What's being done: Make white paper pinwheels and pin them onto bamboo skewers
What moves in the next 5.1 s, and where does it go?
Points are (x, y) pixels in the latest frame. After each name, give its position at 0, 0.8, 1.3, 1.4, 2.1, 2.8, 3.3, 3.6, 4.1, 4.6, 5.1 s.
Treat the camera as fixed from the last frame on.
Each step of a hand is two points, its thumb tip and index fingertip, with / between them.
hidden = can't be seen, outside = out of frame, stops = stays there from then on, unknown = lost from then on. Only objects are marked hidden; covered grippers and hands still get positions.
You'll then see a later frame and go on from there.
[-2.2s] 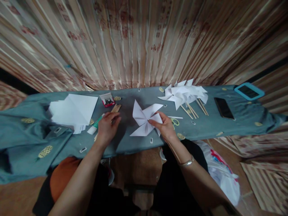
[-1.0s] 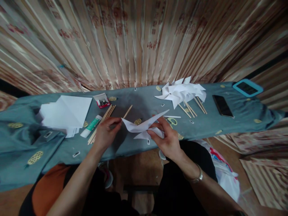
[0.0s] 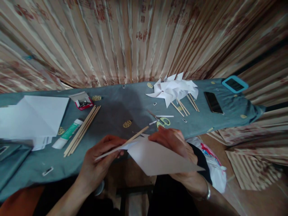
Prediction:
white paper pinwheel: (148, 154) (152, 154) (150, 150) (149, 145) (132, 133) (129, 139) stops
bamboo skewer: (128, 142) (129, 145) (129, 146) (129, 145) (118, 166) (122, 172) (125, 171) (126, 169) stops
left hand: (122, 148)/(128, 144) (125, 149)/(129, 149) (124, 149)/(128, 148) (123, 149)/(128, 149) (127, 155)/(127, 149) (127, 164)/(129, 157) (128, 172)/(127, 167) (130, 173)/(131, 168) stops
right hand: (160, 155)/(159, 127) (159, 155)/(160, 126) (154, 143)/(156, 123) (153, 140)/(156, 122) (135, 133)/(135, 126) (133, 138)/(131, 128) (133, 138)/(131, 131) stops

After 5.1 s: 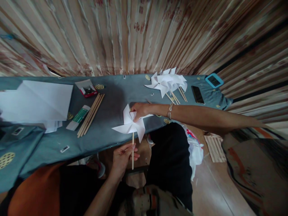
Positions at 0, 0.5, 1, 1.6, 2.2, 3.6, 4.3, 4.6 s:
white paper pinwheel: (131, 123) (131, 123) (130, 123) (131, 122) (129, 117) (129, 89) (135, 93) (143, 99)
bamboo skewer: (133, 144) (133, 143) (133, 142) (134, 141) (131, 139) (129, 116) (132, 121) (134, 124)
right hand: (136, 121)/(133, 118) (134, 122)/(132, 117) (135, 122)/(132, 117) (134, 121)/(132, 117) (132, 118)/(132, 114) (141, 99)/(139, 103) (162, 83)/(157, 85) (158, 85)/(147, 85)

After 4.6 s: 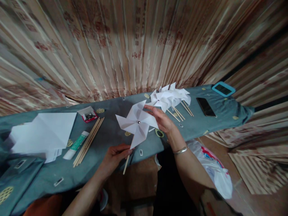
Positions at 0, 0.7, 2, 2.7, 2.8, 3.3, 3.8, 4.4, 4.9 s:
white paper pinwheel: (139, 122) (136, 121) (121, 115) (123, 116) (122, 116) (121, 115) (127, 117) (124, 116) (123, 116)
bamboo skewer: (130, 151) (130, 146) (121, 141) (122, 139) (122, 138) (122, 141) (126, 142) stops
left hand: (134, 150)/(135, 152) (132, 148)/(133, 147) (124, 142)/(125, 140) (125, 143)/(126, 142) (125, 143)/(126, 142) (126, 143)/(126, 142) (128, 146)/(129, 144) (128, 145)/(127, 146) (129, 148)/(129, 146)
right hand: (152, 109)/(143, 107) (144, 117)/(142, 114) (144, 116)/(144, 119) (139, 121)/(138, 117) (138, 122)/(137, 118) (130, 132)/(129, 130) (141, 120)/(140, 114) (137, 125)/(135, 120) (137, 126)/(135, 121)

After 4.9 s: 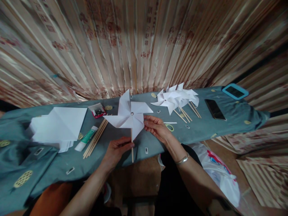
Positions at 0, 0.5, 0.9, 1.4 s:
white paper pinwheel: (131, 113) (129, 113) (119, 108) (120, 108)
bamboo skewer: (132, 137) (131, 137) (124, 132) (126, 132)
left hand: (135, 144)/(135, 142) (136, 142)/(135, 137) (129, 136)/(127, 131) (130, 137)/(129, 133)
right hand: (144, 123)/(142, 118) (135, 132)/(133, 128) (129, 148)/(133, 150) (130, 147)/(135, 150)

